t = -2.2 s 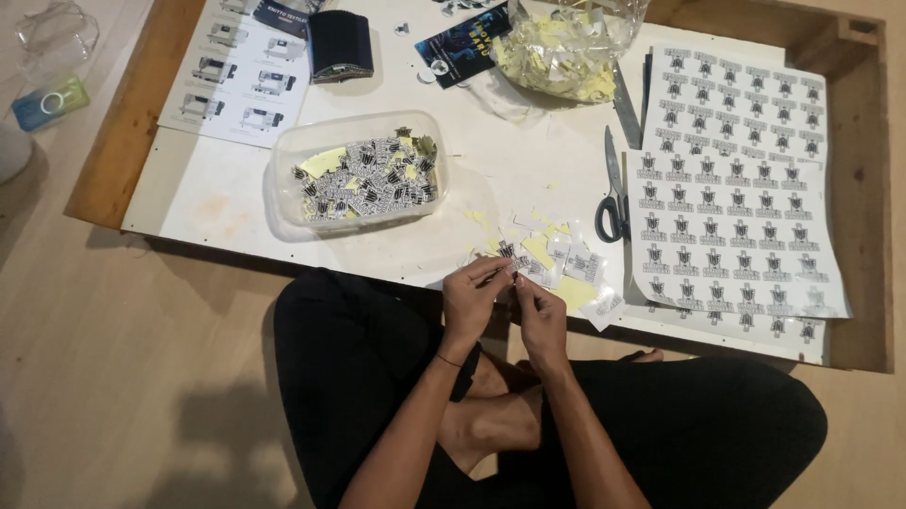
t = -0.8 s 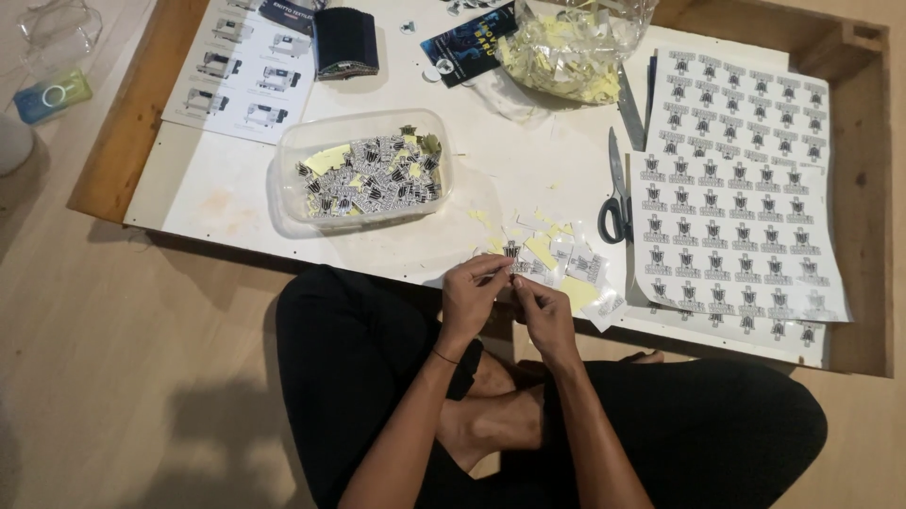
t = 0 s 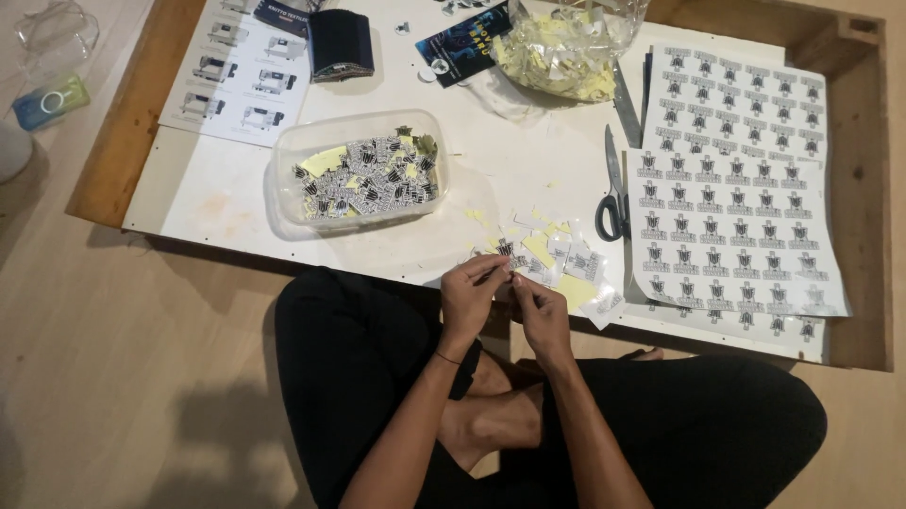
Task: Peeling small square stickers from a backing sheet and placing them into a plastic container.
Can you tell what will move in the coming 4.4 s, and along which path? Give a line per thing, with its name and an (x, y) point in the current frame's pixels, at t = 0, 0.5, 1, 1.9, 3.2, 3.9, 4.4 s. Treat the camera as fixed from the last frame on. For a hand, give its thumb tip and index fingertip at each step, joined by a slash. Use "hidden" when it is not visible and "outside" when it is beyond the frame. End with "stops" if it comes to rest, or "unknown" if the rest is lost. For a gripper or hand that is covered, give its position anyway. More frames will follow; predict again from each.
right hand: (517, 281)/(505, 273) (517, 281)/(504, 276) (518, 280)/(503, 275) (520, 275)/(500, 298) (521, 276)/(499, 292) (517, 282)/(502, 277) (516, 280)/(502, 275)

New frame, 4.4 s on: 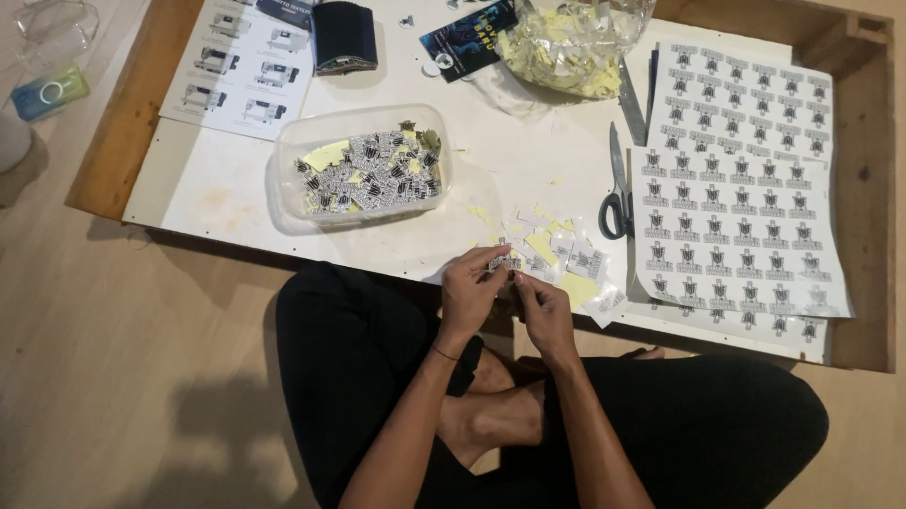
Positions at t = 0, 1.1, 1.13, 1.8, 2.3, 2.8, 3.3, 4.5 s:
small dark metal clipper tool: (512, 277) (515, 277) (515, 276) (516, 273) (516, 274) (518, 273) (542, 284) (539, 285)
right hand: (519, 278)/(505, 273) (519, 277)/(504, 277) (520, 277)/(505, 277) (520, 272)/(503, 290) (520, 273)/(503, 293) (521, 274)/(506, 276) (524, 273)/(518, 275) (524, 272)/(514, 273)

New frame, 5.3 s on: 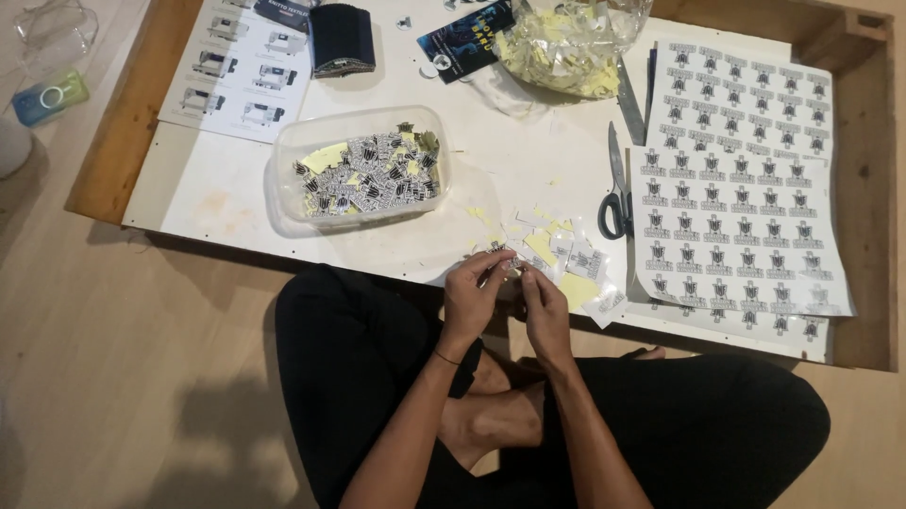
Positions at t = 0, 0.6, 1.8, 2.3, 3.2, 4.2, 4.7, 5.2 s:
right hand: (527, 275)/(514, 265) (520, 279)/(504, 282) (516, 280)/(500, 282) (517, 280)/(502, 279) (516, 280)/(501, 283) (516, 279)/(505, 275) stops

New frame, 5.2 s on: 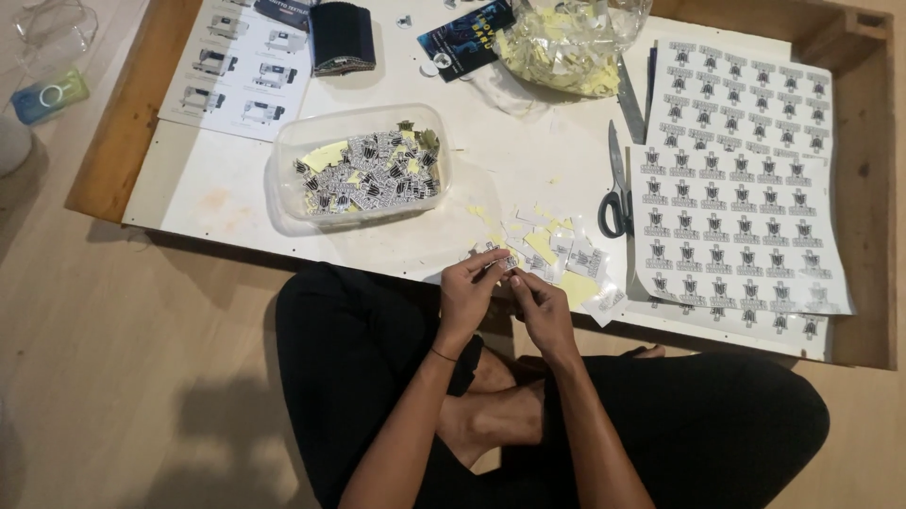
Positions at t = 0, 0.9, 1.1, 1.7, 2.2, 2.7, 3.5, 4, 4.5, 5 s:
small dark metal clipper tool: (512, 274) (514, 277) (513, 276) (514, 275) (515, 276) (516, 272) (516, 274) (522, 293) stops
right hand: (516, 284)/(509, 270) (517, 281)/(501, 283) (516, 279)/(501, 292) (517, 279)/(502, 285) (516, 277)/(500, 285) (521, 273)/(505, 272) (518, 277)/(502, 277) (511, 282)/(516, 266) stops

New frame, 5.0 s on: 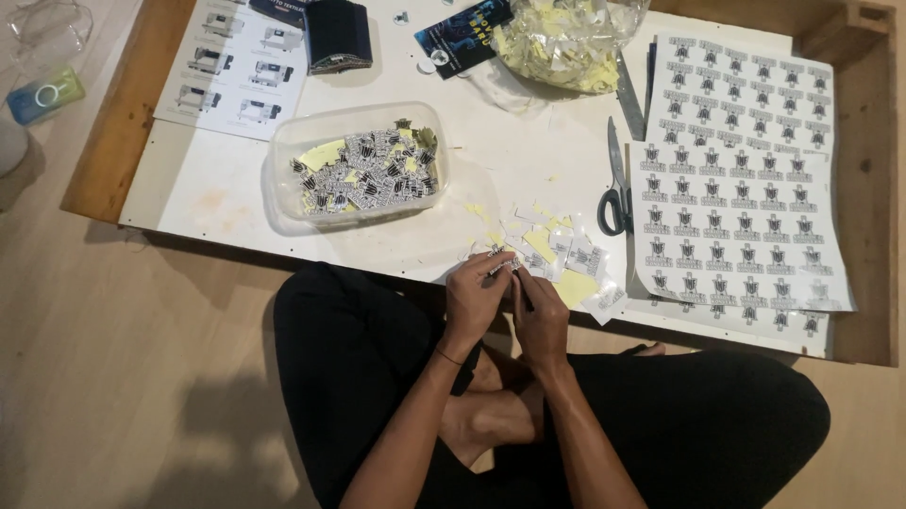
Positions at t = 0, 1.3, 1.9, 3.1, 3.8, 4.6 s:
small dark metal clipper tool: (524, 291) (521, 276) (522, 276) (517, 277) (521, 275) (542, 283)

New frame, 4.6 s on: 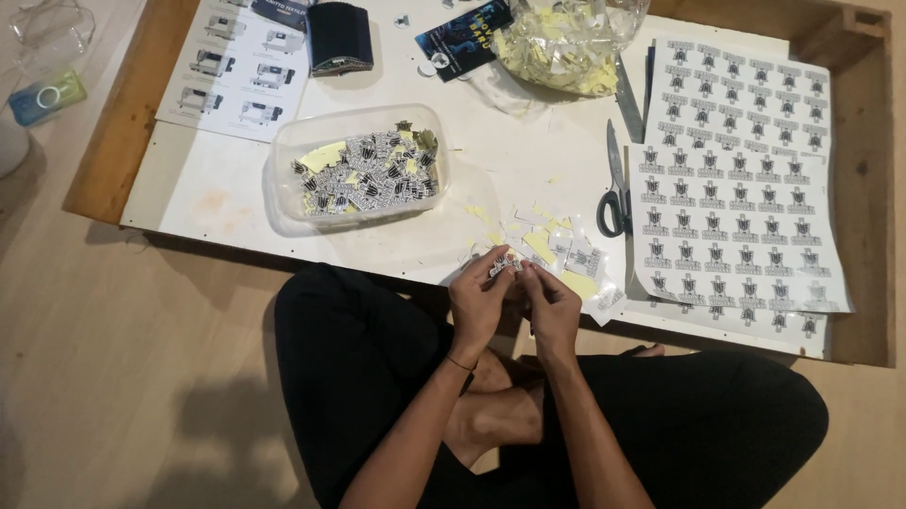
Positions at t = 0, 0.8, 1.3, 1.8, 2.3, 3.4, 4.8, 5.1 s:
small black-and-white logo sticker: (505, 264) (514, 254) (467, 181) hidden hidden hidden hidden hidden
square white logo sticker with backing: hidden hidden hidden hidden hidden hidden (536, 298) (529, 315)
small dark metal clipper tool: (541, 284) (545, 278) (487, 182) (547, 248) (584, 256) (562, 267) (583, 318) (573, 345)
left hand: (512, 271)/(507, 243) (506, 254)/(501, 231) (533, 274)/(544, 274) (520, 273)/(522, 258) (497, 273)/(504, 263) (518, 281)/(524, 272) (534, 311)/(529, 283) (529, 328)/(508, 317)
right hand: (526, 270)/(523, 264) (528, 265)/(522, 266) (469, 186)/(472, 181) (533, 246)/(538, 238) (563, 260)/(584, 244) (542, 279)/(559, 250) (555, 307)/(562, 286) (553, 335)/(541, 331)

